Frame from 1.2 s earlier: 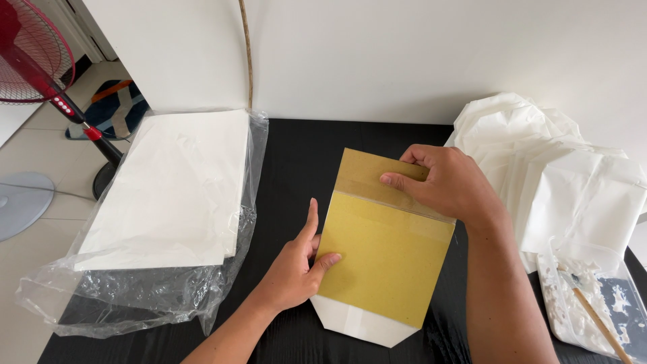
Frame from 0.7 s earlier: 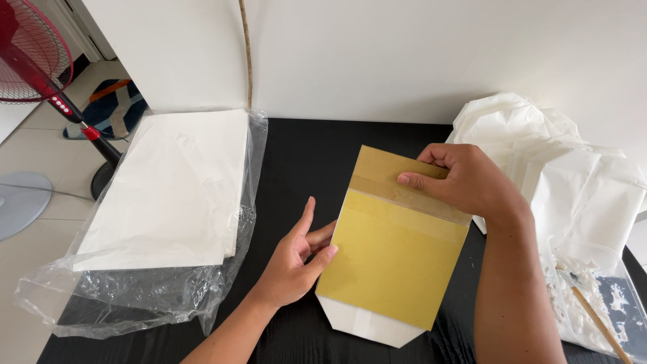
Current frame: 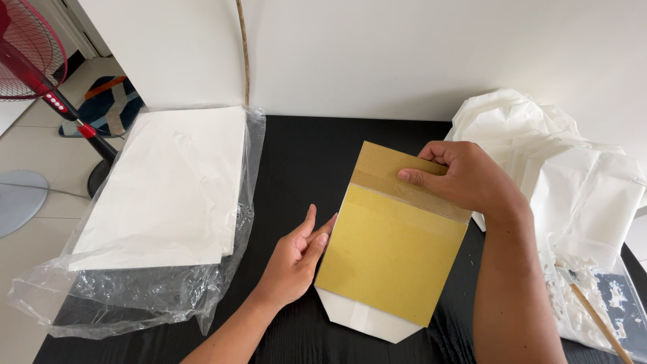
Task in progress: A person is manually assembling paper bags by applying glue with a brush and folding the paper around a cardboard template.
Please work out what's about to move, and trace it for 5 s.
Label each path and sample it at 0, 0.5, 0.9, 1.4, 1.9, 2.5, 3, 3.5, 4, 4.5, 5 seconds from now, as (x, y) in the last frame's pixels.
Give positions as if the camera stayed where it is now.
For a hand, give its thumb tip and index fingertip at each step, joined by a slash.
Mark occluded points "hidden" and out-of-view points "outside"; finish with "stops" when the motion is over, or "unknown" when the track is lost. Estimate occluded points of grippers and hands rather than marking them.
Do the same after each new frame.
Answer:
yellow cardboard template: (395, 236) (396, 226) (405, 207) (425, 191) (410, 185) (401, 198) (418, 195) (396, 183) (398, 201) (376, 218) (353, 203)
white paper bag: (367, 317) (362, 306) (360, 283) (367, 261) (349, 253) (353, 268) (370, 266) (336, 249) (354, 270) (355, 287) (307, 232)
left hand: (323, 238)/(310, 205) (321, 238)/(319, 210) (331, 249)/(337, 214) (339, 255)/(329, 203) (344, 260)/(350, 242) (349, 261)/(364, 283) (340, 249)/(371, 267) (378, 294)/(387, 282) (362, 273)/(379, 290) (368, 285)/(349, 329) (296, 218)/(318, 223)
right hand: (401, 175)/(427, 186) (410, 166)/(430, 176) (439, 143)/(465, 162) (471, 126)/(489, 151) (456, 123)/(480, 149) (447, 119)/(474, 156) (465, 117)/(493, 155) (456, 109)/(477, 151) (441, 123)/(468, 158) (388, 150)/(398, 168) (390, 159)/(396, 182)

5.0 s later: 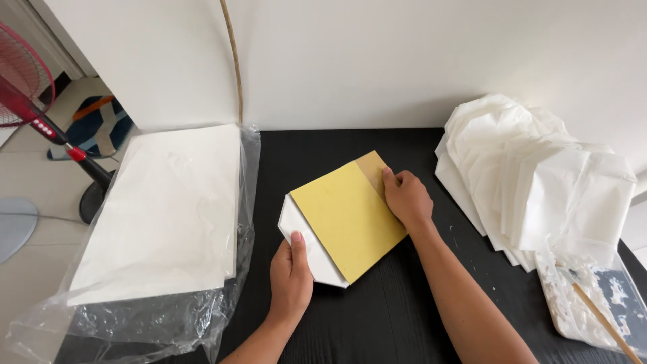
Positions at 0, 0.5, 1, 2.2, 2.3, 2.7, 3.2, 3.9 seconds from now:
yellow cardboard template: (352, 214) (345, 206) (347, 200) (350, 190) (349, 196) (378, 256) stops
white paper bag: (308, 248) (328, 254) (321, 243) (185, 214) (197, 193) (332, 209) (368, 254) (530, 132)
left hand: (297, 235)/(319, 237) (330, 246)/(321, 274) (321, 240)/(318, 265) (144, 249)/(126, 210) (164, 245)/(152, 217) (305, 241)/(314, 230) (316, 249)/(310, 228) (479, 148)/(482, 128)
right hand: (385, 167)/(392, 189) (357, 145)/(367, 174) (374, 146)/(382, 161) (384, 144)/(392, 156) (382, 143)/(391, 158) (407, 147)/(373, 170) (405, 237)/(402, 232) (410, 226)/(412, 240)

